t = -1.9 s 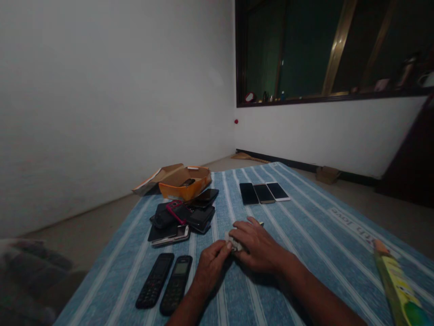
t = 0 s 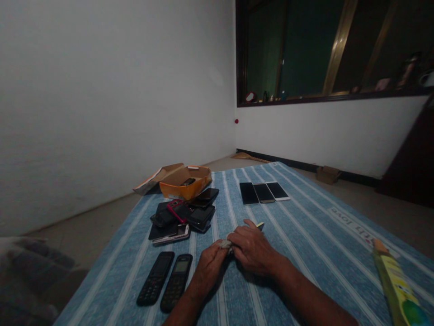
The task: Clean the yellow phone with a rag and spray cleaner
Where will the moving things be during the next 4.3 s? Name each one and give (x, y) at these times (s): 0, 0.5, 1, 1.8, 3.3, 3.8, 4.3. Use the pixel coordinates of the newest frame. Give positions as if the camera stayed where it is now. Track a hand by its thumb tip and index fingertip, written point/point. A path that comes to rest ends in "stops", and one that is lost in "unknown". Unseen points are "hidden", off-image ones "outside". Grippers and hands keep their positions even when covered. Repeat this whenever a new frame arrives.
yellow smartphone: (260, 226) (260, 226) (235, 242) (259, 226) (233, 244) (231, 243) hidden
small grey rag: (226, 244) (225, 244) (243, 235) (227, 245) (238, 234) (237, 235) (227, 243)
left hand: (229, 244)/(231, 255) (229, 245)/(231, 257) (229, 243)/(237, 246) (229, 244)/(232, 256) (226, 245)/(236, 249) (225, 243)/(236, 248) unknown
right hand: (234, 248)/(230, 248) (230, 247)/(230, 247) (246, 235)/(244, 237) (233, 245)/(229, 246) (241, 238)/(237, 238) (240, 238)/(237, 237) (232, 246)/(228, 247)

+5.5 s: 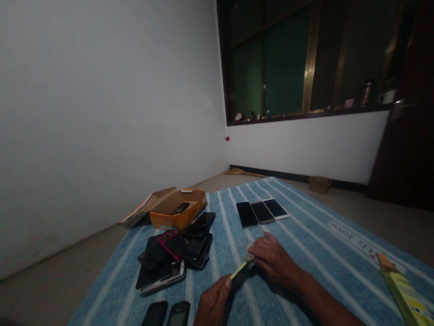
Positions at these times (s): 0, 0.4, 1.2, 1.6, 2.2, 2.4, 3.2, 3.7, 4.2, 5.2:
yellow smartphone: (241, 274) (264, 249) (245, 273) (246, 272) (243, 272) (243, 273) (244, 275) (261, 250) (243, 279) (262, 253)
small grey rag: (250, 259) (234, 277) (263, 253) (266, 258) (262, 259) (263, 260) (258, 257) (236, 279) (248, 259) (232, 282)
left hand: (233, 278)/(243, 282) (234, 280)/(243, 286) (232, 280)/(237, 300) (231, 279)/(236, 299) (230, 280)/(239, 294) (231, 280)/(238, 294) (233, 283)/(241, 300) (235, 285)/(244, 293) (235, 285)/(243, 295) (236, 287)/(240, 303)
right hand: (252, 260)/(249, 262) (239, 278)/(236, 278) (259, 249)/(255, 245) (261, 246)/(258, 243) (259, 247)/(255, 243) (259, 247)/(255, 242) (256, 250)/(250, 245) (241, 280)/(235, 280) (253, 260)/(243, 259) (242, 288)/(229, 282)

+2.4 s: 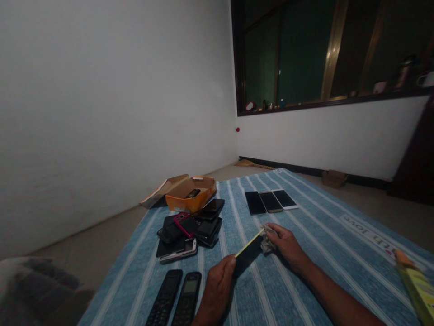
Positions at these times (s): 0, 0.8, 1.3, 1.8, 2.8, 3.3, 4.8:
yellow smartphone: (248, 252) (249, 254) (267, 234) (249, 257) (268, 237) (267, 238) (247, 258)
small grey rag: (268, 243) (263, 240) (242, 257) (254, 240) (238, 258) (237, 261) (256, 251)
right hand: (265, 231)/(261, 227) (261, 234)/(256, 229) (246, 257)/(240, 257) (258, 242)/(248, 239) (247, 264)/(235, 258) (243, 264)/(235, 264) (260, 248)/(254, 252)

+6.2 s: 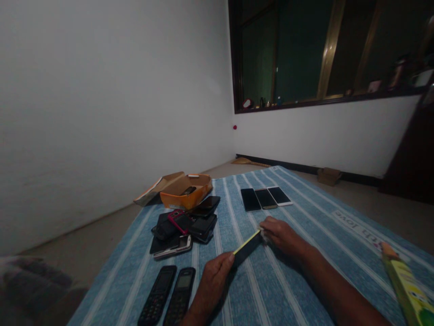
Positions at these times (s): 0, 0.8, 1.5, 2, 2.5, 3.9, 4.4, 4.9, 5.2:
yellow smartphone: (247, 246) (261, 231) (262, 232) (240, 256) (247, 250) (236, 256) (237, 261) (239, 258) (241, 257)
small grey rag: (263, 234) (259, 237) (260, 239) (260, 238) (261, 237) (239, 247) (234, 247) (241, 238) (244, 239)
left hand: (235, 254)/(239, 270) (236, 256)/(240, 269) (237, 257)/(238, 272) (238, 257)/(244, 264) (238, 256)/(242, 269) (235, 255)/(241, 259) (235, 249)/(241, 245) (240, 233)/(244, 240) (241, 233)/(246, 238)
right hand: (264, 232)/(263, 239) (239, 257)/(235, 262) (235, 261)/(232, 264) (242, 254)/(242, 256) (259, 237)/(258, 240) (241, 246)/(243, 256) (234, 247)/(234, 255) (236, 240)/(230, 244) (237, 240)/(233, 241)

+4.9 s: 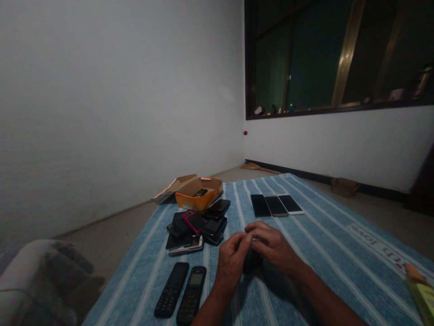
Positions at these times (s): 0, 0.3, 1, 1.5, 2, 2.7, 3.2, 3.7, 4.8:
yellow smartphone: (252, 259) (254, 258) (249, 248) (243, 248) (242, 246) (243, 253) (270, 248) (266, 250) (274, 246)
small grey rag: (254, 240) (257, 242) (258, 248) (251, 250) (244, 245) (243, 240) (238, 237) (227, 243) (235, 250)
left hand: (252, 235)/(256, 243) (253, 235)/(258, 241) (250, 231)/(256, 233) (239, 232)/(245, 239) (240, 239)/(242, 239) (239, 242)/(244, 250) (242, 243)/(243, 251) (241, 249)/(237, 253) (242, 242)/(242, 251)
right hand: (249, 242)/(243, 245) (250, 241)/(246, 242) (257, 228)/(249, 232) (253, 234)/(246, 241) (247, 244)/(242, 246) (245, 238)/(240, 244) (240, 213)/(235, 219) (231, 232)/(225, 236) (245, 250)/(238, 251)

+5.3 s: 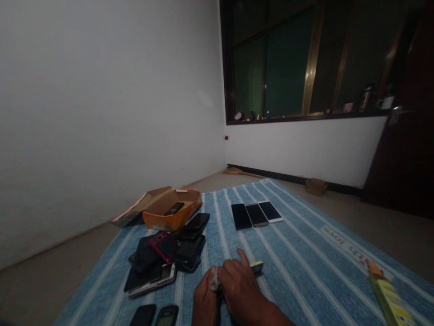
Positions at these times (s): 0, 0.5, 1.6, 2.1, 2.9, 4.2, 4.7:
yellow smartphone: (256, 267) (228, 285) (235, 276) (239, 275) (227, 281) (237, 274) (239, 272)
small grey rag: (214, 279) (224, 278) (257, 266) (266, 265) hidden (259, 275) (262, 276)
left hand: (219, 269)/(222, 281) (219, 266)/(225, 280) (217, 266)/(227, 278) (217, 266)/(227, 280) (220, 265)/(228, 277) (216, 265)/(224, 271) (215, 265)/(224, 270)
right hand: (224, 280)/(217, 283) (234, 275)/(229, 281) (260, 264)/(259, 274) (269, 269)/(267, 278) (238, 282)/(228, 279) (255, 264)/(253, 270) (259, 264)/(258, 271)

